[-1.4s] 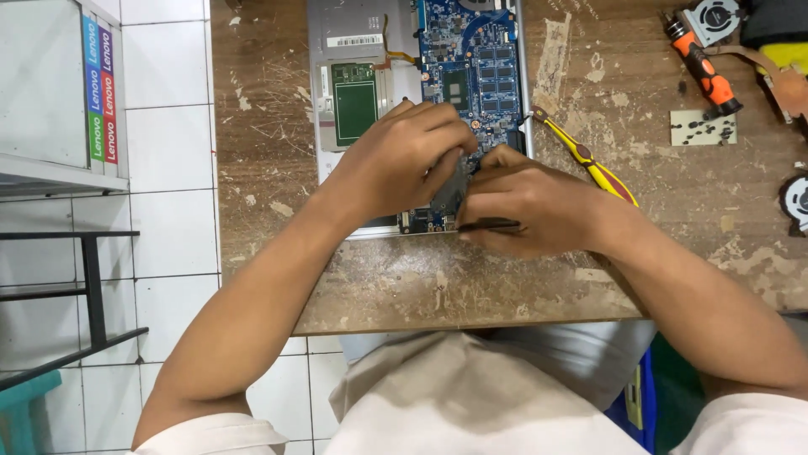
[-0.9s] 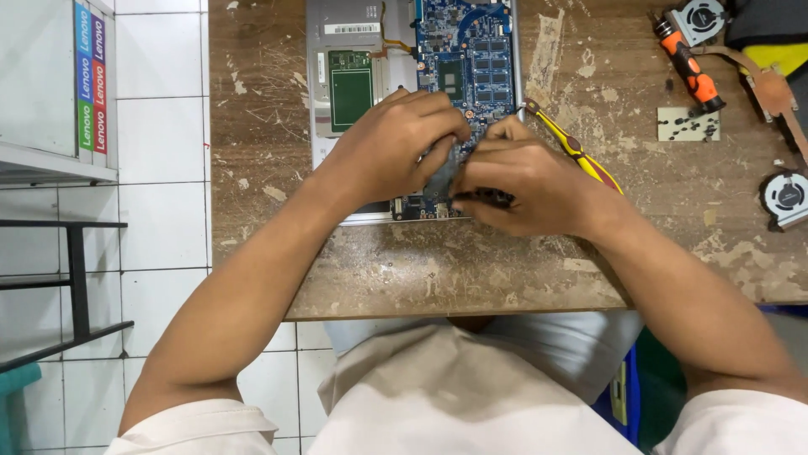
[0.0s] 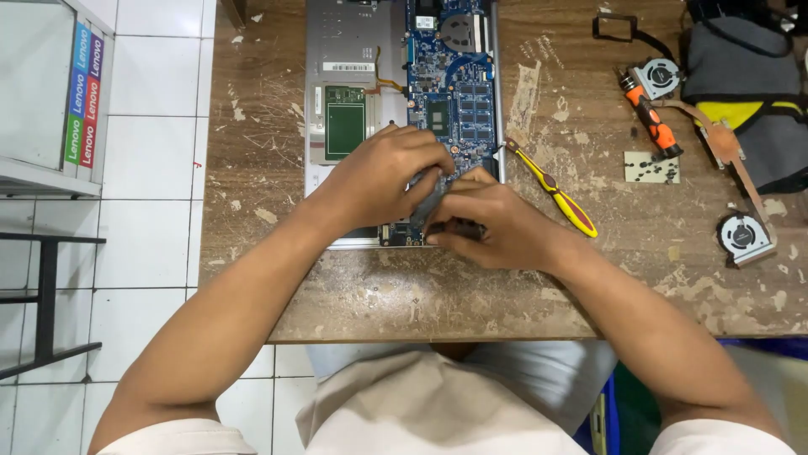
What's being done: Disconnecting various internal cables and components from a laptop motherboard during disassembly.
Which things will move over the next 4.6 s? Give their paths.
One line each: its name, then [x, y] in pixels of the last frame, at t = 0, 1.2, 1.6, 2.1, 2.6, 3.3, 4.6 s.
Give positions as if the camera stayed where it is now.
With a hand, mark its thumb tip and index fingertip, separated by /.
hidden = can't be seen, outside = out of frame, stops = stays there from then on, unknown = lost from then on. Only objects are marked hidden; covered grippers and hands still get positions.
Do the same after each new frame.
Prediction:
translucent gray plastic film: [429, 200] [425, 190] [425, 188] [425, 180] stops
small black hand tool: [457, 229] [439, 230] [416, 240] [406, 242] [424, 228] [422, 223] [417, 231]
left hand: [437, 171]/[445, 175] [434, 170]/[442, 174] [432, 167]/[442, 173] [430, 166]/[440, 170] [383, 209]/[403, 195] [376, 243]/[388, 211] [375, 238]/[373, 200]
right hand: [430, 236]/[431, 229] [419, 237]/[418, 231] [397, 250]/[400, 239] [389, 243]/[390, 236] [397, 231]/[398, 221] [399, 228]/[405, 216] [394, 241]/[396, 233]

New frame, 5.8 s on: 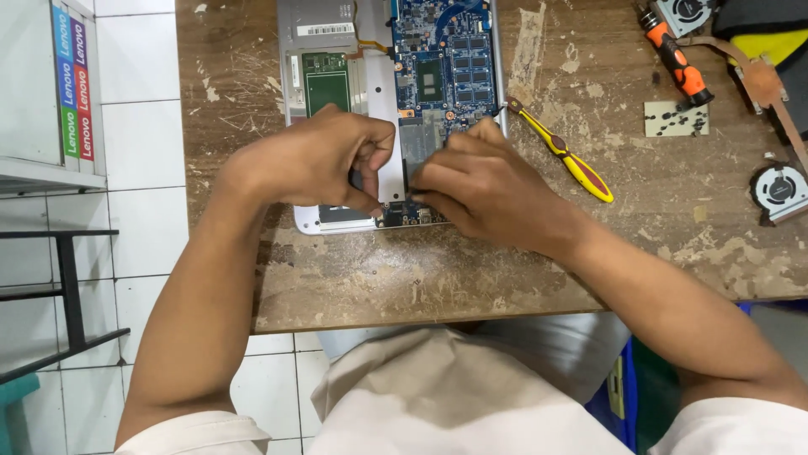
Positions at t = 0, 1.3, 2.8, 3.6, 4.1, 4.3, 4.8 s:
translucent gray plastic film: [420, 149] [420, 149] [420, 149] [420, 149] [420, 149] [428, 163] [427, 167]
small black hand tool: hidden [468, 191] [441, 202] [469, 191] [512, 104] [496, 104] [457, 147]
left hand: [371, 221]/[369, 184] [370, 218]/[359, 177] [372, 216]/[362, 178] [374, 216]/[364, 178] [431, 162]/[443, 126] [431, 152]/[452, 98] [418, 146]/[439, 105]
right hand: [418, 197]/[416, 196] [435, 203]/[444, 191] [417, 205]/[426, 202] [434, 207]/[439, 190] [490, 122]/[509, 104] [484, 123]/[485, 91] [464, 147]/[458, 136]

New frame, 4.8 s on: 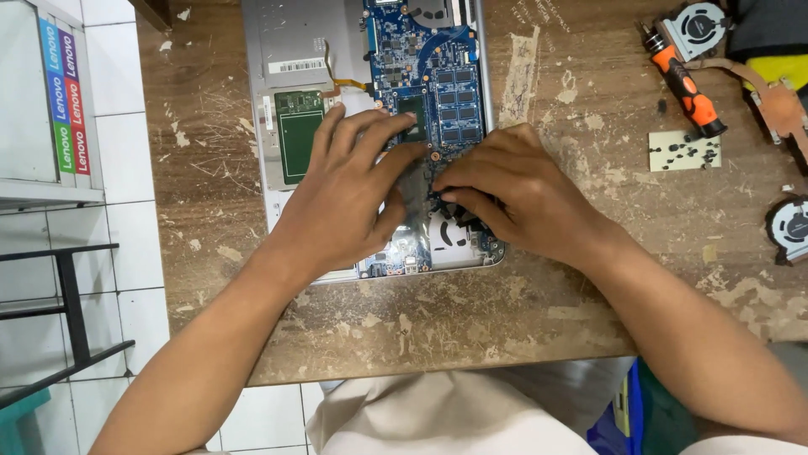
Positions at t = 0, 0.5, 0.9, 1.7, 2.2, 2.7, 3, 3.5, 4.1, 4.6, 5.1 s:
translucent gray plastic film: [412, 212] [412, 209] [415, 212] [412, 217] [411, 218] [413, 219] [412, 224] [414, 223] [413, 227] [410, 230] [405, 229]
small black hand tool: [442, 197] [471, 181] [463, 184] [447, 191] [450, 209] [446, 195] [471, 189] [494, 161] [470, 176] [467, 180] [462, 182]
left hand: [400, 194]/[422, 151] [404, 186]/[414, 163] [412, 197]/[423, 173] [414, 201]/[421, 177] [411, 200]/[419, 177] [411, 198]/[429, 167] [406, 217]/[434, 205] [407, 218]/[425, 208] [421, 218]/[431, 209] [423, 215]/[427, 207] [386, 198]/[421, 210]
right hand: [449, 196]/[442, 186] [470, 180]/[463, 174] [467, 176]/[461, 170] [455, 189]/[446, 183] [441, 216]/[434, 207] [448, 200]/[441, 194] [462, 204]/[458, 189] [473, 172]/[484, 166] [453, 188]/[460, 173] [450, 192]/[451, 176] [449, 196]/[448, 177]

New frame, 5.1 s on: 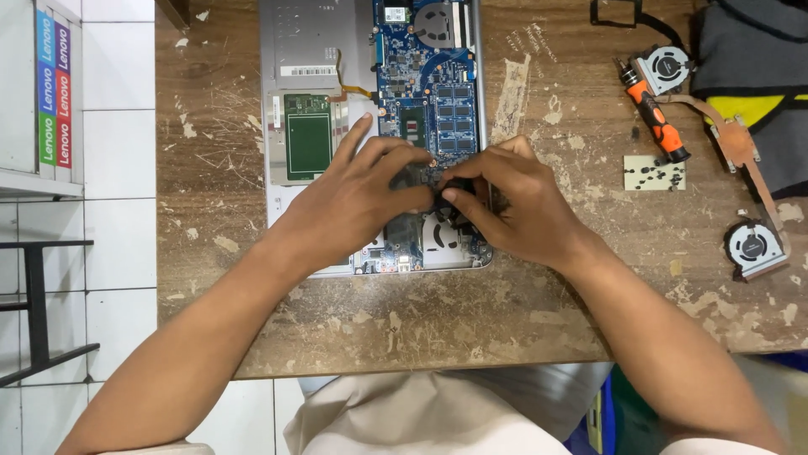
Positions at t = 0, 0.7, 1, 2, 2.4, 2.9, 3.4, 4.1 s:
small black hand tool: [457, 187] [441, 222] [440, 242] [456, 209] [449, 187] [455, 197] [441, 179] [426, 187]
left hand: [385, 199]/[417, 211] [397, 202]/[409, 204] [400, 206]/[404, 209] [403, 219]/[407, 213] stops
right hand: [444, 200]/[444, 182] [422, 220]/[421, 214] [421, 247]/[419, 240] [427, 208]/[426, 203] [437, 183]/[434, 180] [431, 192]/[426, 186] [420, 178]/[418, 175] [420, 186]/[415, 182]

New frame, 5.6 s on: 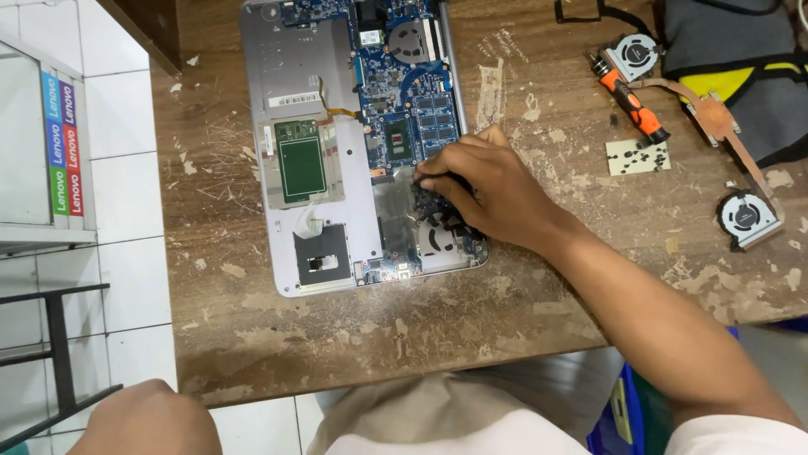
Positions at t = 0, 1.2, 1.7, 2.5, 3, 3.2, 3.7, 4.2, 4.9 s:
small black hand tool: [444, 182] [450, 192] [443, 183] [430, 173] [413, 171] [421, 191] [418, 175] [428, 170] [417, 185]
right hand: [420, 183]/[422, 182] [418, 191]/[421, 187] [424, 195]/[421, 186] [422, 188]/[418, 173] [415, 173]/[409, 170] [405, 194]/[404, 193] [408, 181]/[404, 175] [415, 174]/[413, 166] [409, 187]/[407, 189]

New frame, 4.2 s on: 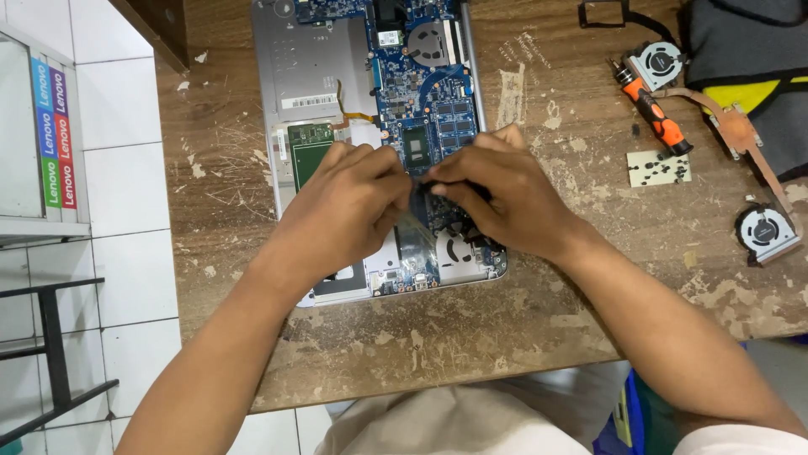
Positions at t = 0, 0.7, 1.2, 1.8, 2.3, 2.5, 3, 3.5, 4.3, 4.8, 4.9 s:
small black hand tool: [449, 187] [439, 203] [438, 203] [448, 196] [439, 202] [436, 207] [430, 190] [424, 205] [439, 211] [442, 211] [433, 213]
right hand: [436, 191]/[435, 183] [430, 205]/[429, 207] [431, 205]/[431, 210] [442, 202]/[439, 204] [441, 202]/[436, 207] [439, 205]/[433, 212] [437, 189]/[430, 187] [428, 200]/[424, 198] [443, 201]/[446, 210] [442, 211]/[438, 211] [432, 213]/[432, 213]

